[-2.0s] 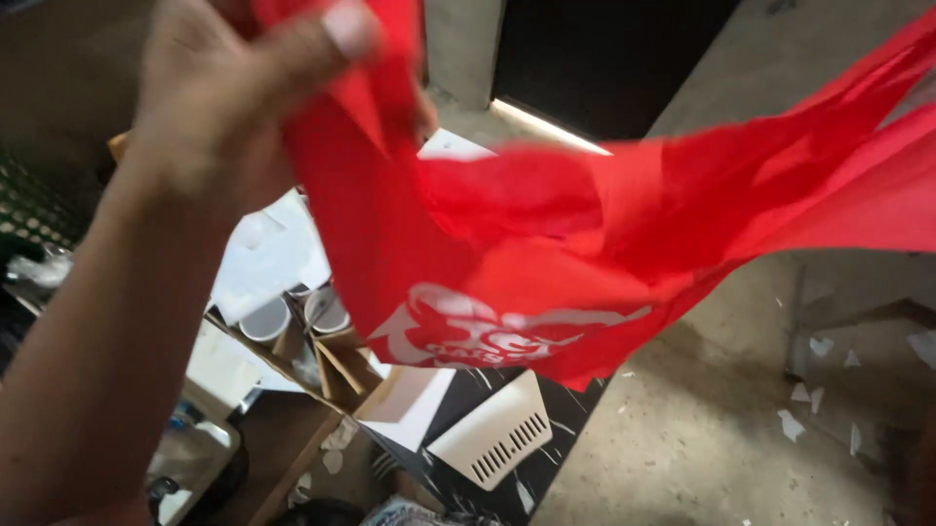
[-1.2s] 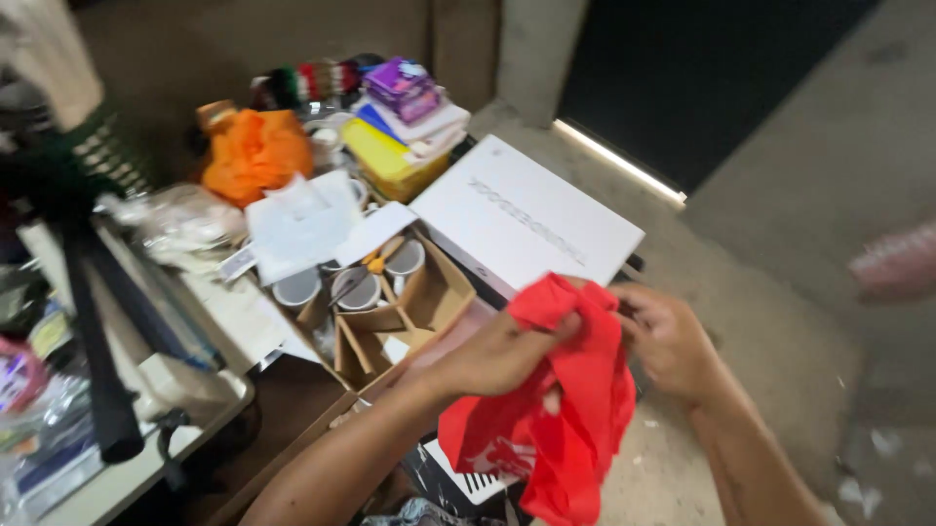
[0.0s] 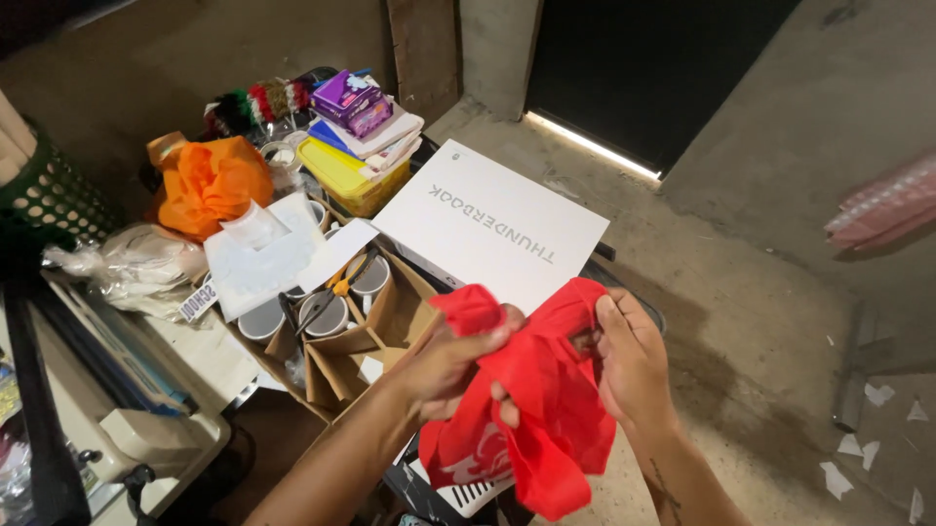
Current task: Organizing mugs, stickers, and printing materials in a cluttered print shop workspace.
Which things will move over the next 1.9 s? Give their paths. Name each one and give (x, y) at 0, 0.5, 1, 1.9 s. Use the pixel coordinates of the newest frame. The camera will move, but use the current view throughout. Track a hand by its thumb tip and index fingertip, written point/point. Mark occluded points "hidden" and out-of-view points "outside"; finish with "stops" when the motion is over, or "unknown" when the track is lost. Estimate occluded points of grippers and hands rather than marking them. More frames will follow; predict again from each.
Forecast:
red tote bag: (519, 397) (503, 427) (541, 460) (532, 440)
left hand: (508, 341)/(520, 336) (509, 368)/(511, 351) (542, 472)/(569, 432) outside/(521, 516)
right hand: (610, 301)/(593, 301) (550, 432)/(550, 428) (560, 404)/(541, 348) (600, 350)/(604, 355)

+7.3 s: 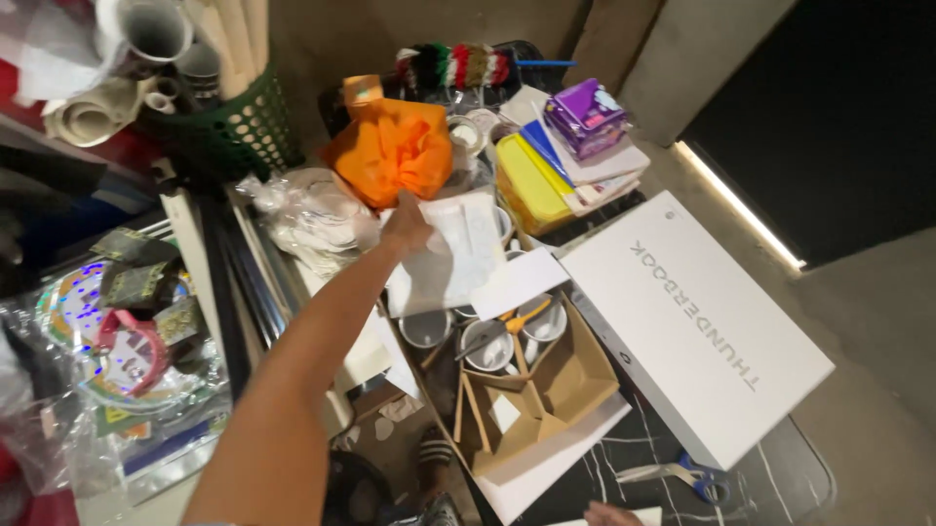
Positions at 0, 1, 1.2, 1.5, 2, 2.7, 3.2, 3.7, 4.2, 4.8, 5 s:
stack of large translucent transfer sheets: (446, 256) (437, 255) (438, 256) (434, 254) (433, 249) (546, 353) (603, 431) (598, 439) (597, 435) (541, 421) (545, 408)
stack of small round logo stickers: hidden hidden hidden hidden hidden (435, 249) (435, 249) (432, 251) (433, 251) (404, 195) (449, 231)
left hand: (427, 226)/(407, 201) (410, 256)/(365, 234) (408, 254)/(367, 226) (403, 244)/(376, 223) (399, 233)/(403, 212) (499, 354)/(506, 314) (429, 239)/(406, 200) (425, 263)/(403, 220) (424, 266)/(410, 230) (404, 214)/(404, 199) (442, 248)/(446, 227)
right hand: (592, 507)/(598, 482) (472, 257)/(496, 242) (472, 254)/(498, 242) (477, 256)/(483, 252) (480, 254)/(475, 245) (575, 384)/(591, 360) (623, 480)/(638, 448) (625, 485)/(640, 460) (626, 478)/(647, 454) (571, 458)/(581, 450) (571, 453)/(577, 438)

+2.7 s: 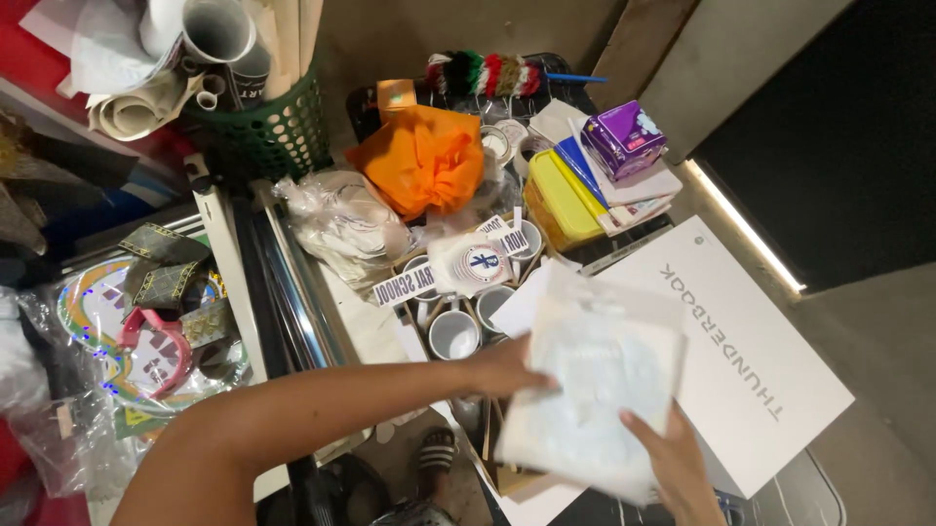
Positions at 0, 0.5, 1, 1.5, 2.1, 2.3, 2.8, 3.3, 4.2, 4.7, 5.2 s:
stack of large translucent transfer sheets: (600, 383) (639, 459) (633, 467) (634, 467) (570, 452) (572, 443) (564, 425) (613, 407) stops
stack of small round logo stickers: (477, 263) (477, 263) (475, 267) (476, 268) (461, 213) (509, 254) (571, 330) (647, 397) (704, 457) (712, 455) (721, 456)
left hand: (555, 382)/(557, 340) (471, 254)/(449, 213) (465, 279)/(444, 233) (464, 281)/(451, 244) (457, 231)/(454, 214) (498, 269)/(499, 247) (563, 344)/(555, 323) (638, 414)/(626, 385) (676, 430)/(675, 427) (667, 435)/(679, 421) (675, 446)/(689, 422)
right hand: (622, 413)/(635, 388) (659, 510)/(671, 476) (661, 515)/(673, 489) (665, 510)/(682, 483) (607, 485)/(613, 475) (610, 480)/(611, 464) (602, 446)/(621, 438) (671, 457)/(735, 426) (774, 501)/(761, 437) (693, 502)/(733, 441) (730, 505)/(754, 447)

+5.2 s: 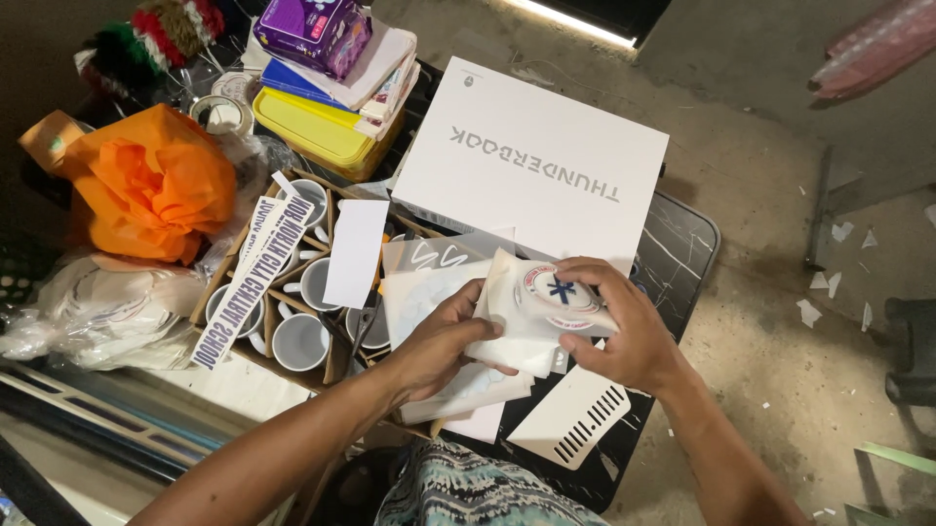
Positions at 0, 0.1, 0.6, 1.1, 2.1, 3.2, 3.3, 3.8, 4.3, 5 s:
stack of small round logo stickers: (538, 310) (538, 310) (540, 305) (535, 303) (540, 295) (537, 288) (538, 291) (550, 290) (560, 293) (571, 290)
left hand: (500, 329)/(514, 290) (503, 328)/(515, 289) (502, 329)/(514, 295) (501, 319)/(519, 285) (491, 306)/(502, 282) (489, 293)/(499, 280) (491, 290)/(505, 278) (488, 289)/(510, 281) (491, 285)/(506, 277) (529, 299)/(526, 293)
right hand: (567, 345)/(564, 279) (572, 338)/(567, 276) (609, 294)/(588, 253) (555, 349)/(555, 277) (627, 260)/(580, 241) (593, 280)/(567, 255) (591, 284)/(568, 258) (593, 282)/(580, 261) (633, 260)/(593, 244) (640, 253)/(600, 235)

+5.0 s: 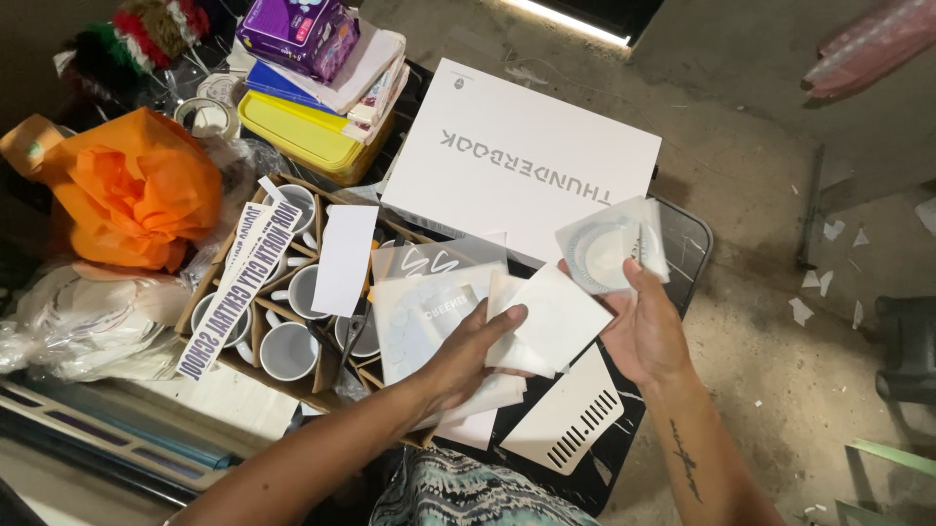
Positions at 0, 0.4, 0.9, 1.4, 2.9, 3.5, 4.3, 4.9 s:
stack of small round logo stickers: (563, 300) (554, 300) (548, 298) (550, 298) (544, 382) (501, 317) (445, 342) (446, 341)
long school name text strips: (238, 289) (238, 289) (238, 289) (238, 289) (238, 289) (238, 289) (234, 269) (248, 261)
left hand: (521, 310)/(518, 301) (507, 319)/(513, 307) (494, 308)/(501, 297) (493, 303)/(504, 295) (526, 382)/(512, 359) (296, 283)/(298, 285) (285, 283)/(232, 257) (277, 298)/(238, 257)
right hand: (633, 263)/(593, 243) (643, 262)/(594, 240) (662, 268)/(604, 244) (663, 273)/(604, 244) (558, 376)/(566, 366) (524, 324)/(524, 302) (485, 345)/(507, 295) (503, 353)/(525, 305)

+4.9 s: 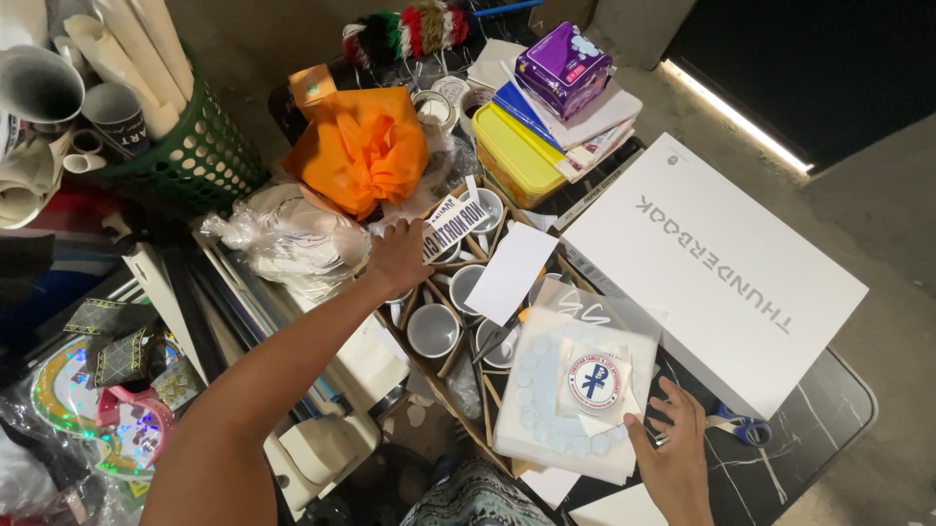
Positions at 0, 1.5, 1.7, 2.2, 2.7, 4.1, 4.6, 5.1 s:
stack of large translucent transfer sheets: (576, 383) (576, 383) (576, 383) (568, 377) (577, 395) (841, 498) outside (664, 513)
stack of small round logo stickers: (595, 383) (595, 383) (595, 383) (585, 377) (587, 394) (881, 517) outside (696, 502)
long school name text strips: (442, 234) (665, 410) (653, 400) (586, 374) (582, 391) (888, 520) outside (693, 521)
left hand: (431, 272)/(418, 226) (581, 378)/(576, 330) (522, 316)/(517, 291) (520, 386)/(511, 358) (531, 399)/(509, 359) (717, 372)/(702, 381) (724, 473)/(715, 475) outside
right hand: (628, 416)/(665, 381) (682, 402)/(678, 382) (670, 390)/(664, 362) (631, 400)/(675, 375) (626, 433)/(616, 414) outside outside (719, 501)/(695, 476)

